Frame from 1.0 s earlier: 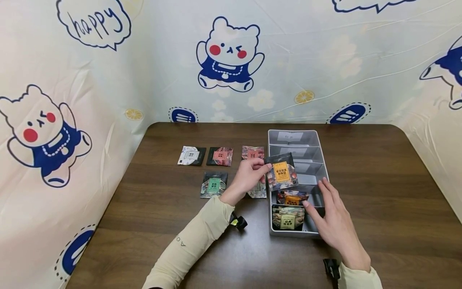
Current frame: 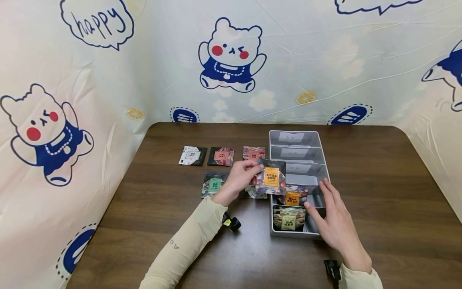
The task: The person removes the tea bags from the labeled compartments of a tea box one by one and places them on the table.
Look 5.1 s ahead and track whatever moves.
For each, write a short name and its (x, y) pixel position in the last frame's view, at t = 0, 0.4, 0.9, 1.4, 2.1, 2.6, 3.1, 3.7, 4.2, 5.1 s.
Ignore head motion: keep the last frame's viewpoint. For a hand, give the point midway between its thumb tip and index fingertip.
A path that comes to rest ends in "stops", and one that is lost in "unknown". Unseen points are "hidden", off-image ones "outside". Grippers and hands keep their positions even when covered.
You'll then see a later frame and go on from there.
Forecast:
orange-label tea bag: (271, 177) (267, 180) (264, 183) (253, 183) (233, 183) (214, 184) (198, 182) (186, 183) stops
left hand: (257, 169) (254, 171) (248, 174) (236, 174) (217, 173) (199, 174) (181, 171) (169, 173) stops

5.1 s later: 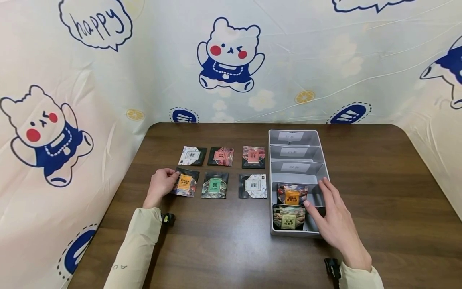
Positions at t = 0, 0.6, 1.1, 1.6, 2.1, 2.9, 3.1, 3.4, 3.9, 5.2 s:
left hand: (170, 174) (169, 174) (166, 174) (179, 175) (206, 173) (264, 186) (273, 189) (276, 190) (276, 190) (281, 198)

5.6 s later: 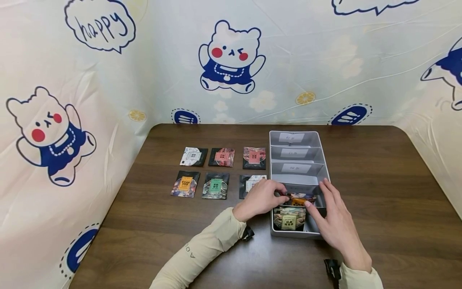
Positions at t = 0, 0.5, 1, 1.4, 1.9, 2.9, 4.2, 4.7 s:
orange-label tea bag: (299, 199) (298, 199) (295, 195) (294, 189) (287, 179) (262, 173) (251, 200) (254, 211)
left hand: (282, 199) (282, 198) (279, 192) (276, 185) (267, 177) (242, 170) (234, 194) (237, 206)

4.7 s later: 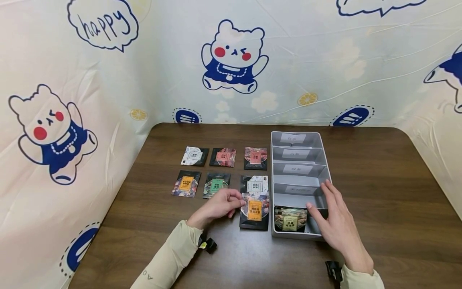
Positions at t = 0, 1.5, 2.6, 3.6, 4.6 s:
orange-label tea bag: (255, 211) (255, 220) (255, 221) (261, 233) (261, 233)
left hand: (238, 206) (236, 216) (235, 211) (273, 210) (273, 210)

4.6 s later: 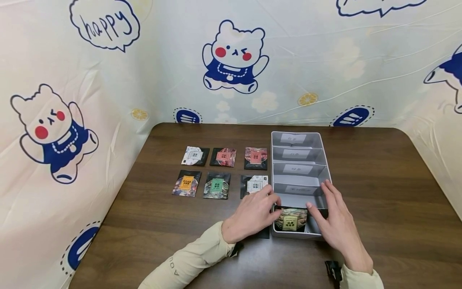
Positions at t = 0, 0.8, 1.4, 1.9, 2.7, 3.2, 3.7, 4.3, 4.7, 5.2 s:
pale green-label tea bag: (290, 222) (290, 222) (290, 222) (290, 222) (302, 227) (297, 221) (299, 212) (236, 202) (207, 216) (211, 216)
left hand: (274, 209) (274, 207) (276, 206) (294, 217) (300, 216) (287, 218) (290, 210) (222, 196) (191, 212) (198, 209)
right hand: (309, 194) (309, 193) (309, 193) (312, 192) (318, 190) (318, 191) (318, 191) (318, 191) (316, 191) (314, 191)

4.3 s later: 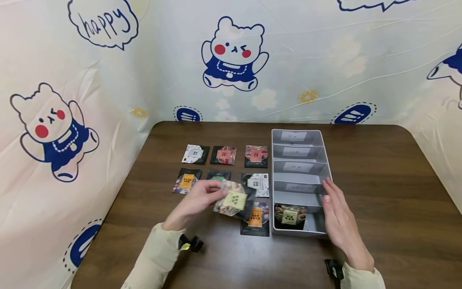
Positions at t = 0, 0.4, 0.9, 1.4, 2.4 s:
pale green-label tea bag: (235, 200) (207, 214) stops
second pale green-label tea bag: (290, 217) (290, 217) (290, 217) (296, 217) (308, 219)
left hand: (221, 194) (192, 210) (198, 207) (282, 218) (294, 211)

